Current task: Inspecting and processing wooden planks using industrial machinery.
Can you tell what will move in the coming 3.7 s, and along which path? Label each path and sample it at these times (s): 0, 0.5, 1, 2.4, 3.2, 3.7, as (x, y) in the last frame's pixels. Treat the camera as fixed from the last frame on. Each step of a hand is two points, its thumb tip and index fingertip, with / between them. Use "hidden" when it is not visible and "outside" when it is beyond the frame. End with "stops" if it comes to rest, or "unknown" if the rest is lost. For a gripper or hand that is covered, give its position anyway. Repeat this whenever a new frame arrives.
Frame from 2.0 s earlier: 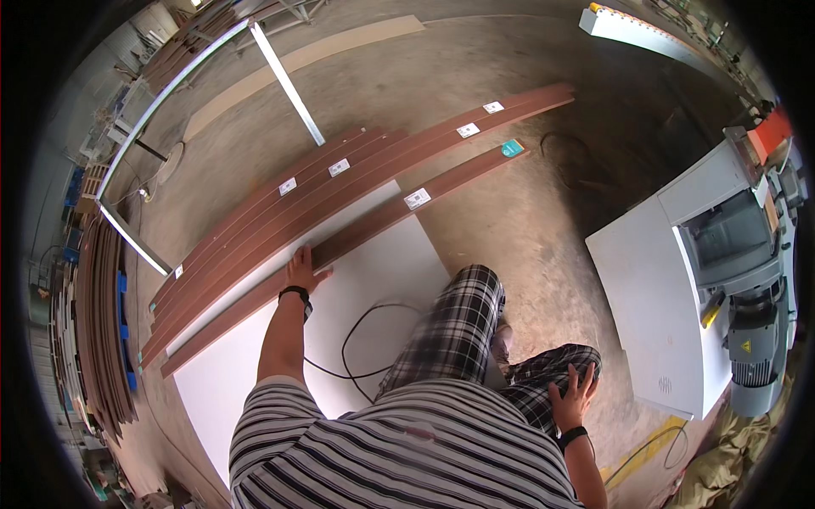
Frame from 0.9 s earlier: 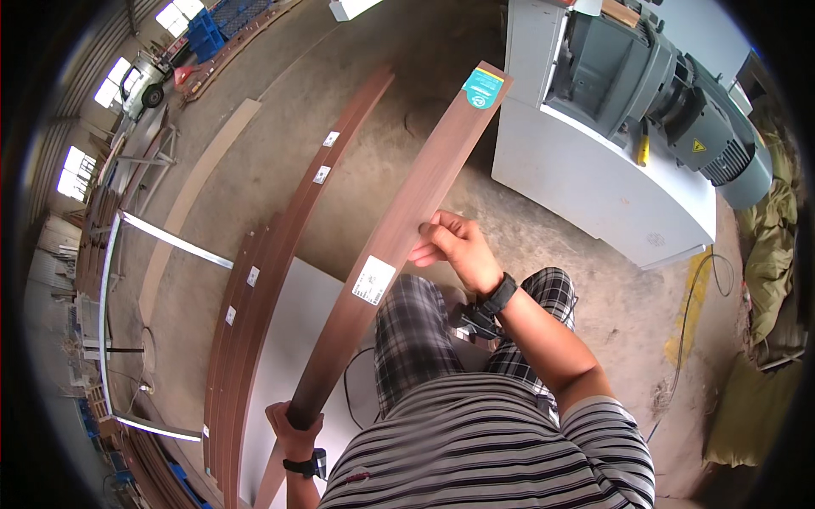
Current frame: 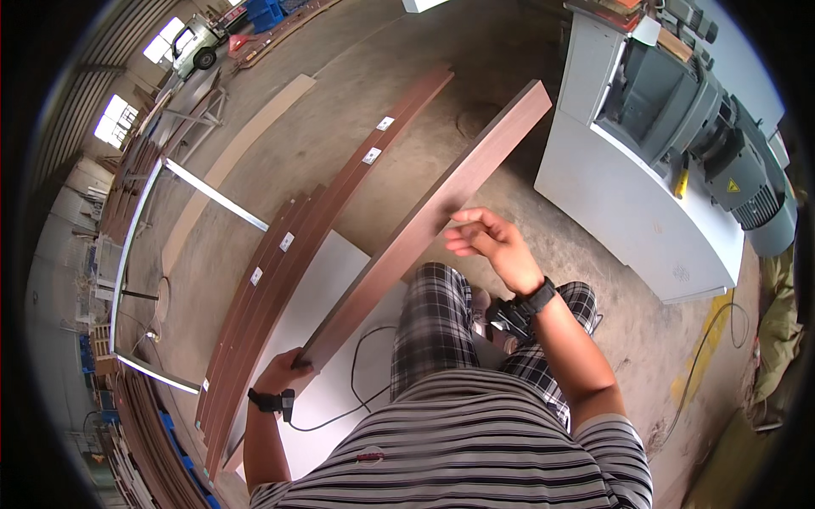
brown wooden plank with teal sticker and white label: (367, 290) (328, 295) (316, 313) stops
left hand: (312, 369)/(311, 357) (322, 331)/(310, 312) (370, 364)/(364, 353) (452, 297)/(451, 271) (415, 254)/(419, 251) (440, 259)/(443, 256)
right hand: (471, 229)/(457, 218) (499, 271)/(491, 273) (522, 281)/(515, 282) (566, 284)/(567, 277) stops

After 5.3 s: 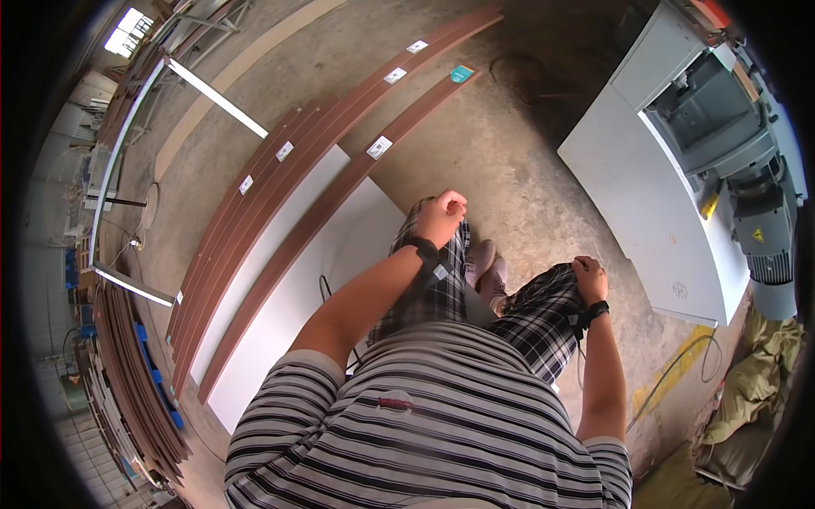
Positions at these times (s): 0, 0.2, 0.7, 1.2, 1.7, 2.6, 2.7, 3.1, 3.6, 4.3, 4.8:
left hand: (459, 206)/(463, 202) (466, 208)/(467, 206) (465, 205)/(468, 201) (454, 198)/(456, 194) (543, 295)/(556, 248) (547, 270)/(558, 264) (549, 269)/(557, 265) (535, 275)/(544, 274) (521, 282)/(529, 283) (526, 285)/(537, 284) (528, 282)/(538, 281)
right hand: (577, 263)/(578, 260) (577, 263)/(577, 260) (576, 261)/(577, 259) (578, 262)/(576, 260) (556, 188)/(547, 186) (526, 191)/(525, 195) (514, 192)/(514, 193) (497, 197)/(484, 202) (541, 177)/(529, 176) (520, 181)/(510, 182) (520, 180)/(513, 183)

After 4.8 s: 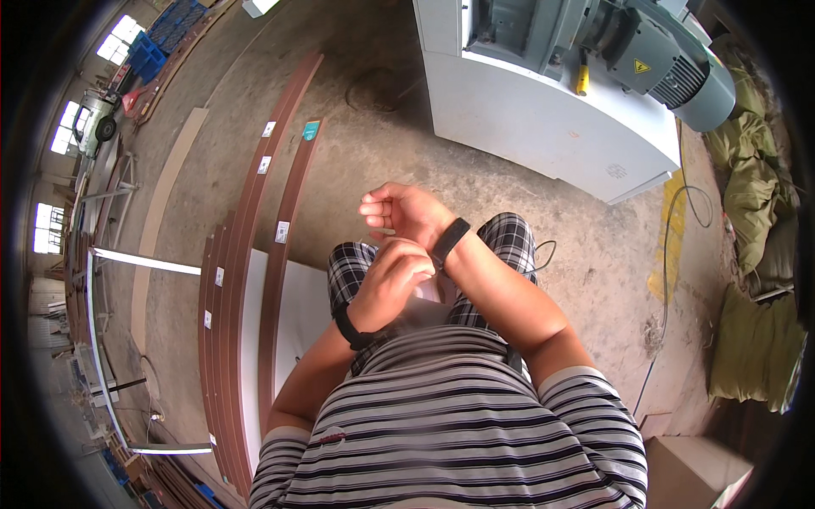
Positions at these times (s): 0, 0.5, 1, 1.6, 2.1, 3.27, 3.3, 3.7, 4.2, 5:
left hand: (425, 272)/(428, 267) (430, 271)/(432, 263) (431, 262)/(417, 251) (426, 271)/(412, 243) (432, 290)/(438, 260) (365, 239)/(372, 236) (365, 239)/(371, 236) (357, 249)/(364, 248) (342, 251)/(349, 246) (360, 249)/(366, 245)
right hand: (375, 195)/(369, 202) (370, 203)/(363, 213) (390, 186)/(382, 190) (389, 186)/(383, 193) (391, 174)/(380, 182) (427, 181)/(418, 184) (430, 180)/(421, 184) (446, 201)/(446, 204) (500, 203)/(492, 205) (479, 175)/(472, 177)

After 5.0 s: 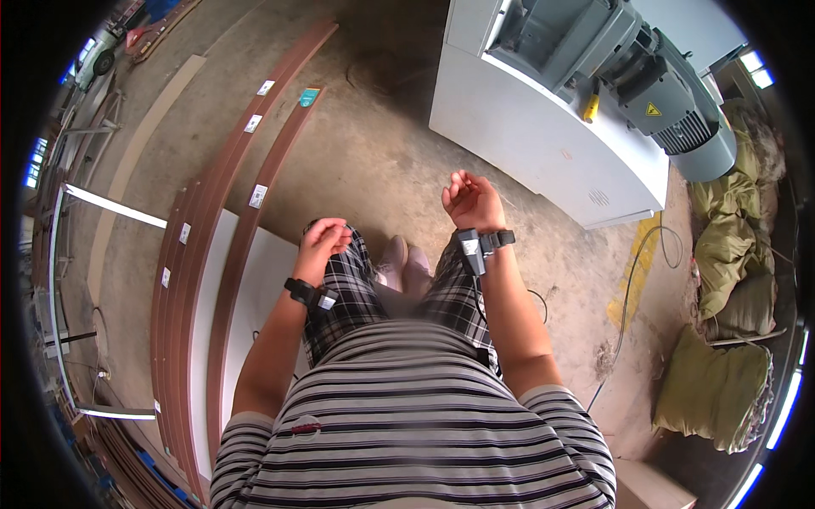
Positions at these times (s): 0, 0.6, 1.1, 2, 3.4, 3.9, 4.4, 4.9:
left hand: (336, 227)/(343, 224) (431, 250)/(421, 223) (417, 248)/(419, 236) (407, 257)/(410, 256) (347, 178)/(351, 183) (349, 176)/(357, 183) (391, 257)/(399, 242) (429, 283)/(433, 257)
right hand: (471, 174)/(464, 175) (393, 172)/(390, 173) (368, 194)/(372, 195) (360, 210)/(366, 213) (343, 282)/(334, 269) (344, 270)/(340, 266) (423, 172)/(410, 175) (409, 169)/(401, 171)

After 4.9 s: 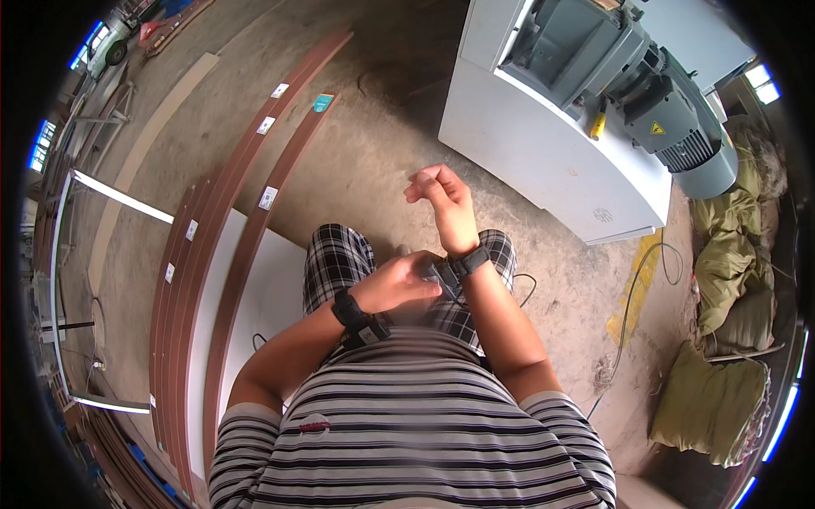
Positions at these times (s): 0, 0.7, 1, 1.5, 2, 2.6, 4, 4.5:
left hand: (438, 291)/(442, 267) (408, 289)/(424, 262) (399, 292)/(415, 260) (394, 276)/(427, 267) (408, 256)/(435, 264) (341, 236)/(351, 235) unknown
right hand: (424, 180)/(416, 181) (346, 317)/(349, 304) (344, 317)/(351, 301) (378, 212)/(365, 223) (436, 182)/(429, 188) (472, 214)/(470, 215) (483, 217)/(477, 217) (493, 214)/(488, 216)

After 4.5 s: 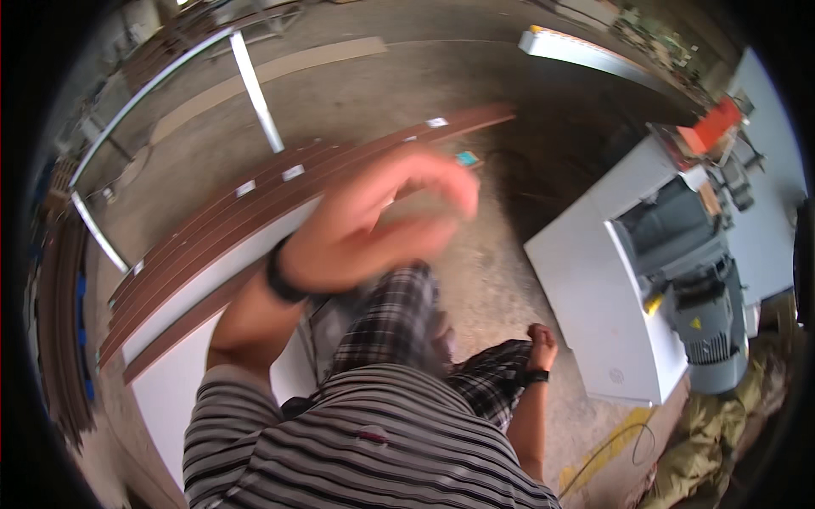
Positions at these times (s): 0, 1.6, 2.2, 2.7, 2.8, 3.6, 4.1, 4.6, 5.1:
plain brown wooden plank: hidden hidden hidden (677, 154) (677, 154) (649, 157) (611, 163) (554, 167) (528, 178)
left hand: (444, 214)/(464, 192) (403, 184)/(409, 193) (398, 281)/(402, 285) (393, 266)/(398, 274) (392, 266)/(397, 274) (395, 266)/(398, 274) (458, 238)/(463, 234) (485, 249)/(493, 237) (436, 281)/(452, 255)
right hand: (538, 328)/(533, 328) (538, 324)/(530, 325) (528, 319)/(518, 321) (532, 316)/(522, 318) (543, 305)/(533, 309) (654, 172)/(643, 176) (638, 184)/(613, 189) (614, 182)/(586, 205) (620, 185)/(584, 206)

